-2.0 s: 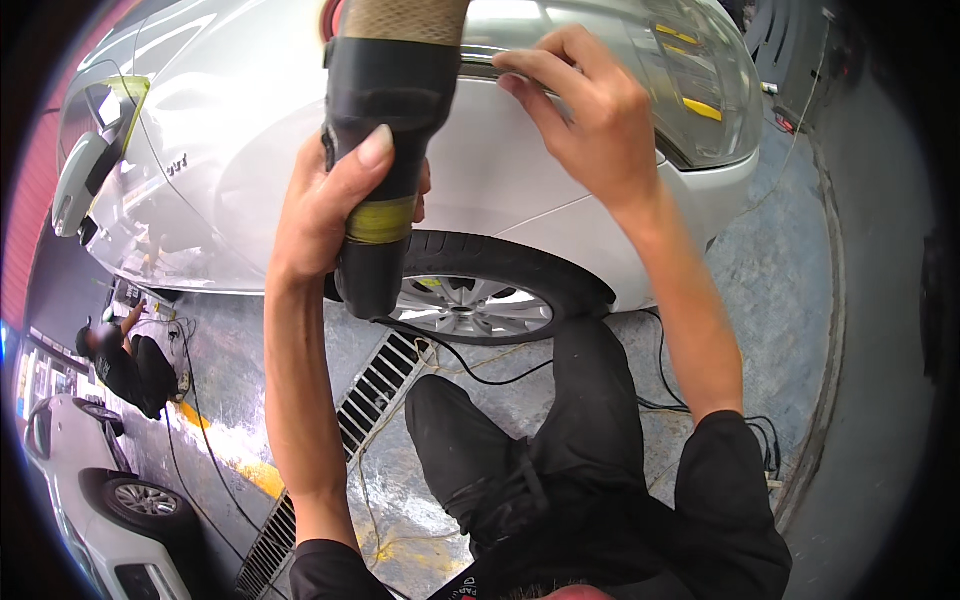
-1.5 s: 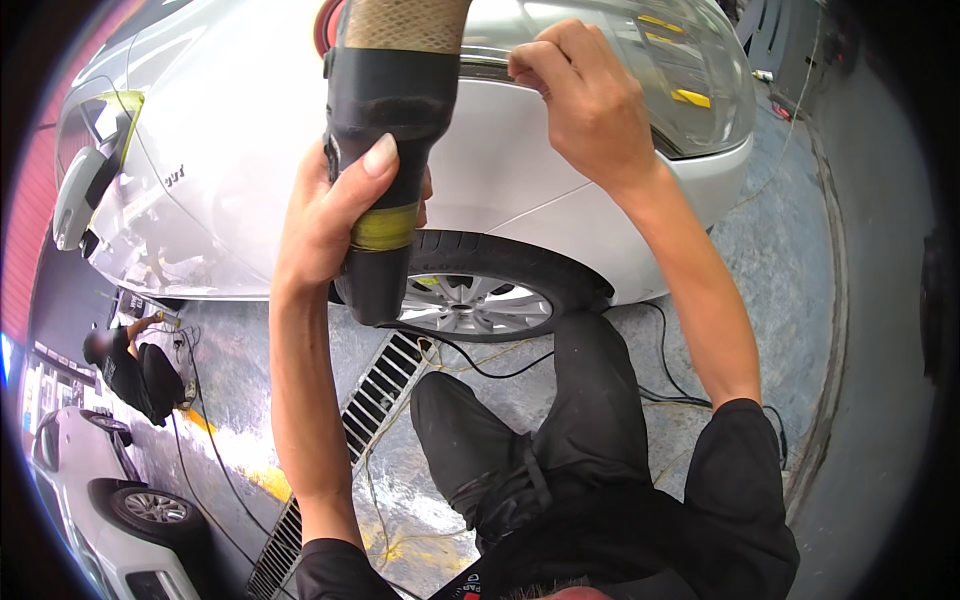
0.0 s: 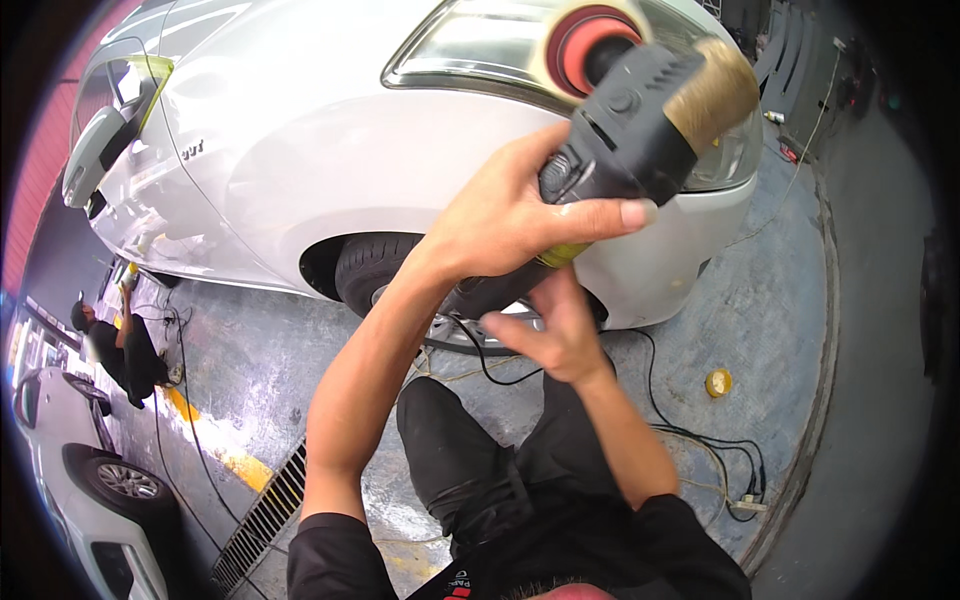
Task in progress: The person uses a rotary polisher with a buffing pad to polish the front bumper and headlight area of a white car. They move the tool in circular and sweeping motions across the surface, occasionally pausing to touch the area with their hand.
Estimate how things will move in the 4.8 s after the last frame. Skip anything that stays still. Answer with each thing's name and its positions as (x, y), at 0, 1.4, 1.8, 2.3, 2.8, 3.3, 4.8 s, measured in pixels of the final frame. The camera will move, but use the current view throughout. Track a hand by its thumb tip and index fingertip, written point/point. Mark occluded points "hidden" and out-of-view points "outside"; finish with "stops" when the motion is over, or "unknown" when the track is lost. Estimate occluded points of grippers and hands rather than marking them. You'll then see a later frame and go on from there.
dark gray rotary polisher with red buffing pad: (618, 150) (376, 166) (489, 190) (341, 167) (387, 167) (432, 180) (407, 174)
left hand: (633, 219)/(597, 159) (349, 248)/(350, 157) (429, 252)/(427, 161) (324, 244)/(322, 164) (360, 238)/(361, 150) (399, 252)/(399, 159) (398, 252)/(384, 163)
right hand: (500, 307)/(524, 222) (227, 272)/(246, 235) (278, 255)/(296, 221) (212, 277)/(230, 244) (235, 260)/(256, 227) (238, 255)/(271, 199) (248, 285)/(270, 219)

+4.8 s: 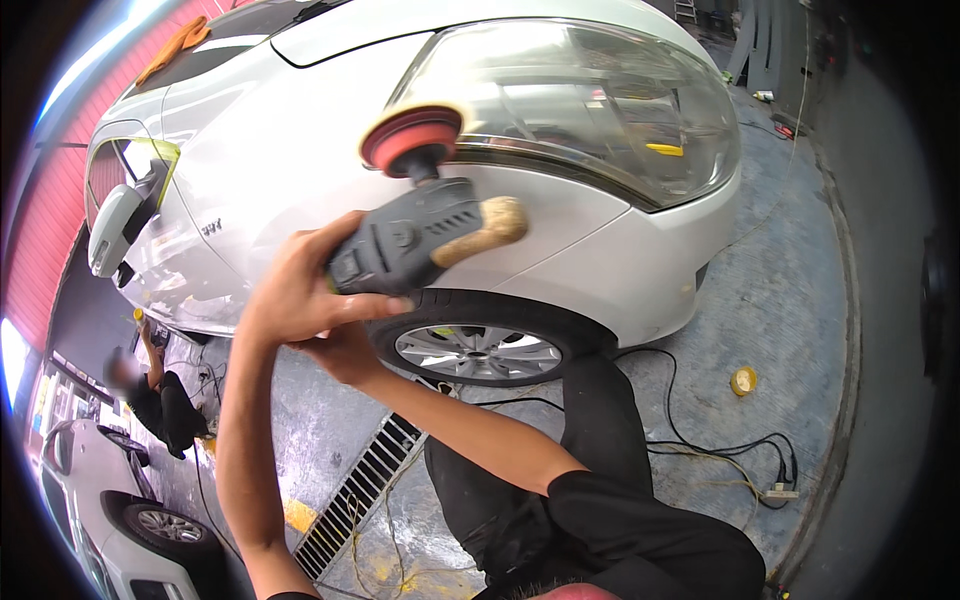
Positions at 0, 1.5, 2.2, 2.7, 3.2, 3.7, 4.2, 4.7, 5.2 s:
dark gray rotary polisher with red buffing pad: (405, 237) (462, 194) (386, 205) (348, 203) (374, 179) (358, 179) (383, 175) (347, 186) (472, 172)
left hand: (401, 311)/(382, 234) (451, 188)/(495, 201) (358, 195)/(416, 200) (323, 204)/(384, 201) (340, 179)/(408, 190) (336, 184)/(385, 193) (345, 165)/(417, 186) (327, 188)/(371, 204) (448, 133)/(491, 177)
right hand: (282, 345)/(294, 285) (494, 330)/(468, 286) (392, 323)/(367, 282) (349, 329)/(345, 279) (363, 325)/(359, 279) (361, 324)/(343, 286) (376, 327)/(356, 287) (356, 331)/(338, 295) (445, 311)/(418, 264)

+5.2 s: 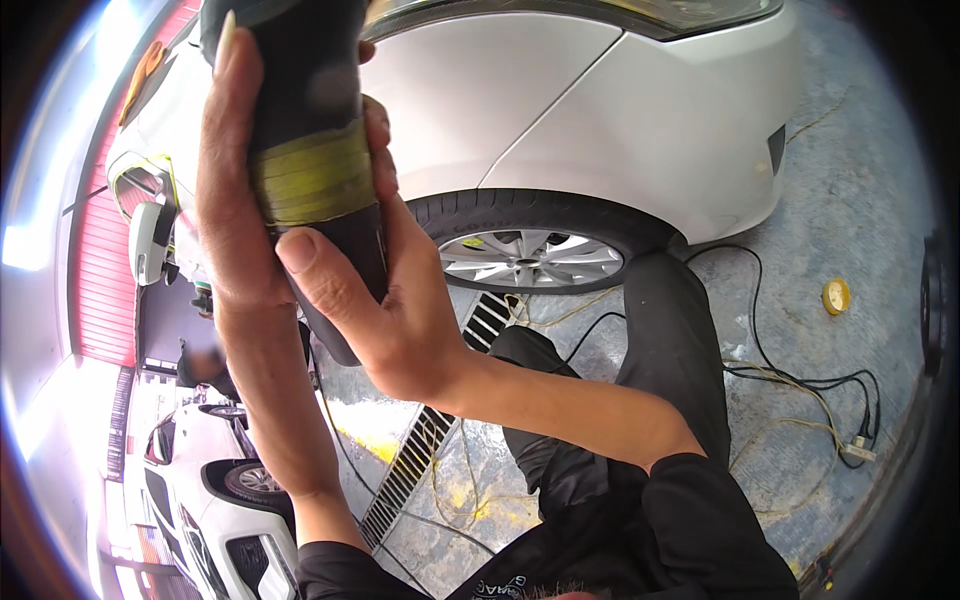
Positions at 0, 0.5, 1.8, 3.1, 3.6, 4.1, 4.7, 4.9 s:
dark gray rotary polisher with red buffing pad: (300, 67) (296, 67) (436, 8) (248, 116) (282, 34) outside (463, 14) (680, 26)
left hand: (217, 58)/(366, 57) (218, 70)/(367, 65) outside/(496, 76) (188, 146)/(314, 103) (213, 61)/(360, 45) outside (430, 13)/(535, 50) (749, 76)/(674, 73)
right hand: (286, 254)/(320, 191) (294, 264)/(328, 200) (409, 245)/(410, 157) (279, 272)/(323, 229) (308, 222)/(342, 171) (588, 168)/(514, 101) (524, 235)/(481, 182) (679, 244)/(577, 202)

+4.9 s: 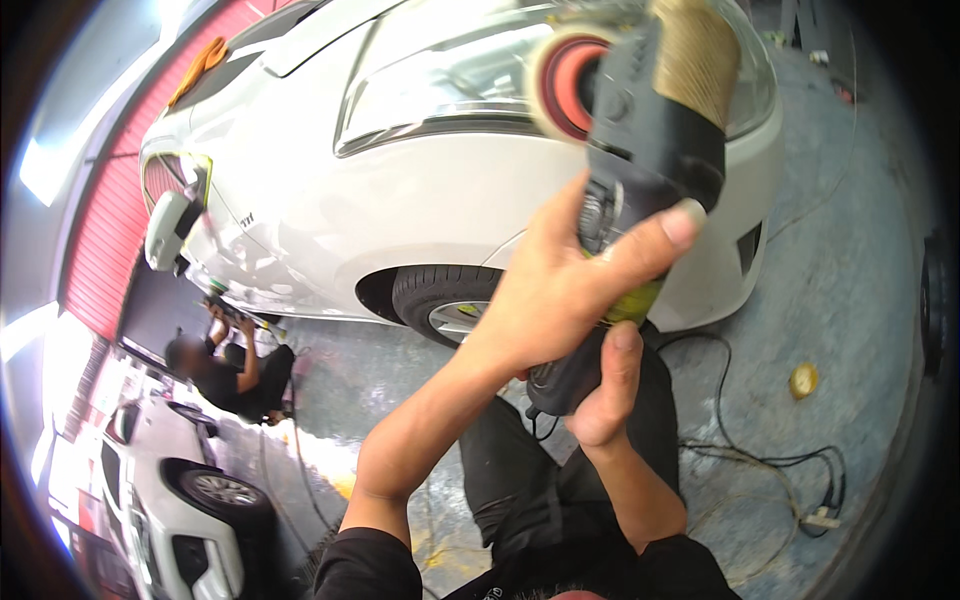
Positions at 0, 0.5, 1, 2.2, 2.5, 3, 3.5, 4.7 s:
dark gray rotary polisher with red buffing pad: (645, 168) (338, 160) (656, 176) (324, 219) (324, 190) (311, 201) (432, 136) (382, 127)
left hand: (672, 218)/(638, 201) (299, 177)/(386, 159) (638, 207)/(623, 188) (310, 185)/(404, 174) (288, 156)/(405, 144) (290, 181)/(393, 172) (323, 41)/(436, 82) (200, 47)/(333, 45)
right hand: (617, 330)/(551, 292) (362, 283)/(389, 260) (540, 344)/(596, 297) (352, 347)/(435, 271) (340, 309)/(420, 249) (338, 325)/(419, 254) (346, 261)/(449, 220) (200, 223)/(436, 72)

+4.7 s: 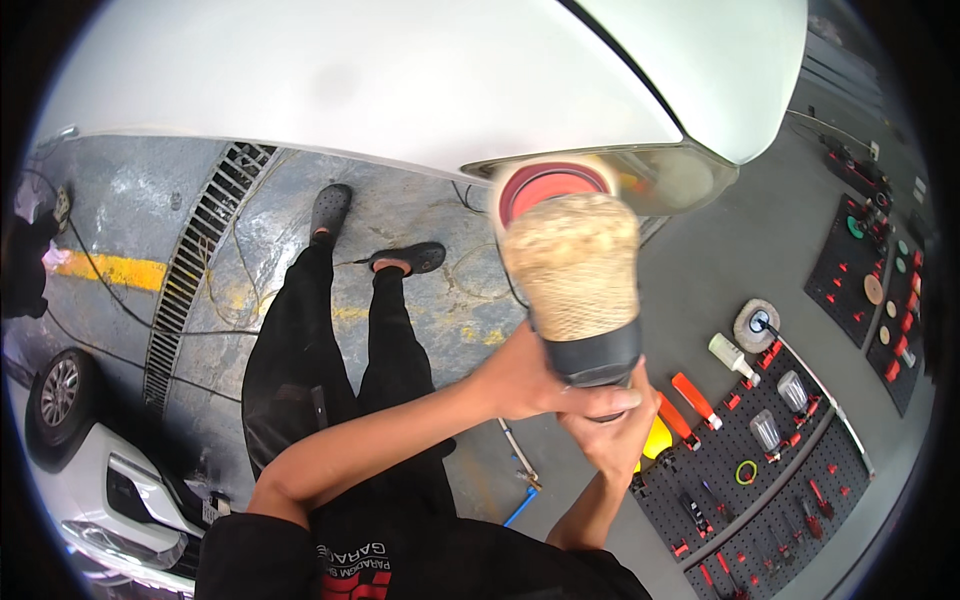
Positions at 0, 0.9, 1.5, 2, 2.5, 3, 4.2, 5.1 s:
dark gray rotary polisher with red buffing pad: (578, 300) (678, 284) (676, 281) (676, 276) (608, 307) (637, 306) (603, 301) (573, 295)
left hand: (625, 405)/(620, 332) (719, 414)/(706, 370) (733, 406)/(715, 376) (731, 395)/(710, 359) (607, 405)/(613, 336) (522, 219)/(607, 153) (501, 221)/(587, 155) (507, 205)/(604, 150)
right hand: (564, 398)/(608, 330) (604, 431)/(646, 395) (601, 439)/(641, 396) (600, 435)/(638, 396) (539, 403)/(561, 360) (527, 343)/(542, 307) (506, 327)/(527, 295) (482, 320)/(505, 287)

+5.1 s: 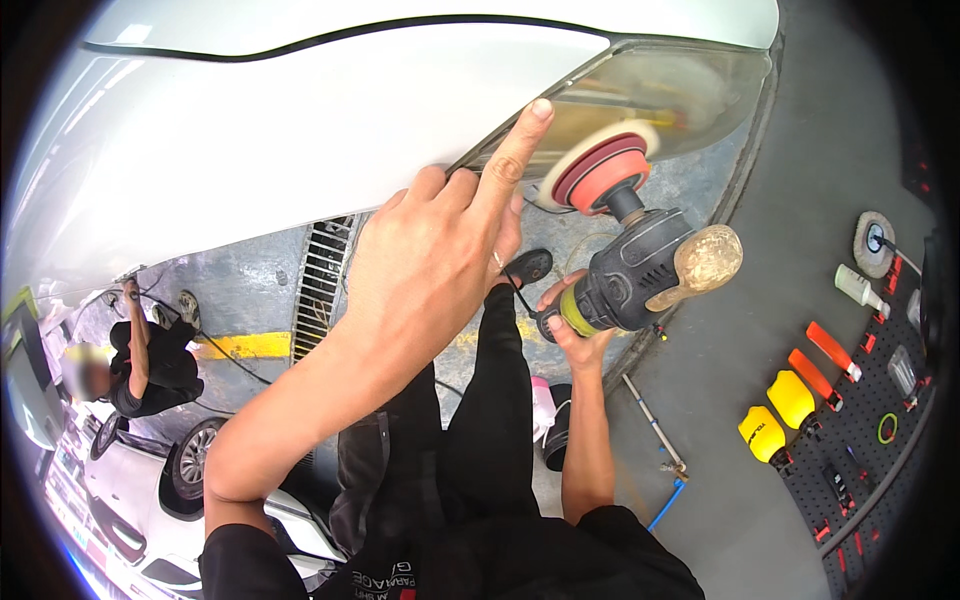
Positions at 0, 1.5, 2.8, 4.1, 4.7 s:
dark gray rotary polisher with red buffing pad: (642, 267) (522, 272) (556, 266) (592, 272) (614, 272)
left hand: (491, 201)/(538, 103) (603, 341)/(582, 270) (533, 330)/(513, 252) (649, 370)/(640, 291) (664, 368)/(651, 287)
right hand: (549, 318)/(570, 278) (546, 333)/(553, 274) (427, 320)/(453, 266) (607, 358)/(633, 304) (611, 352)/(632, 295)

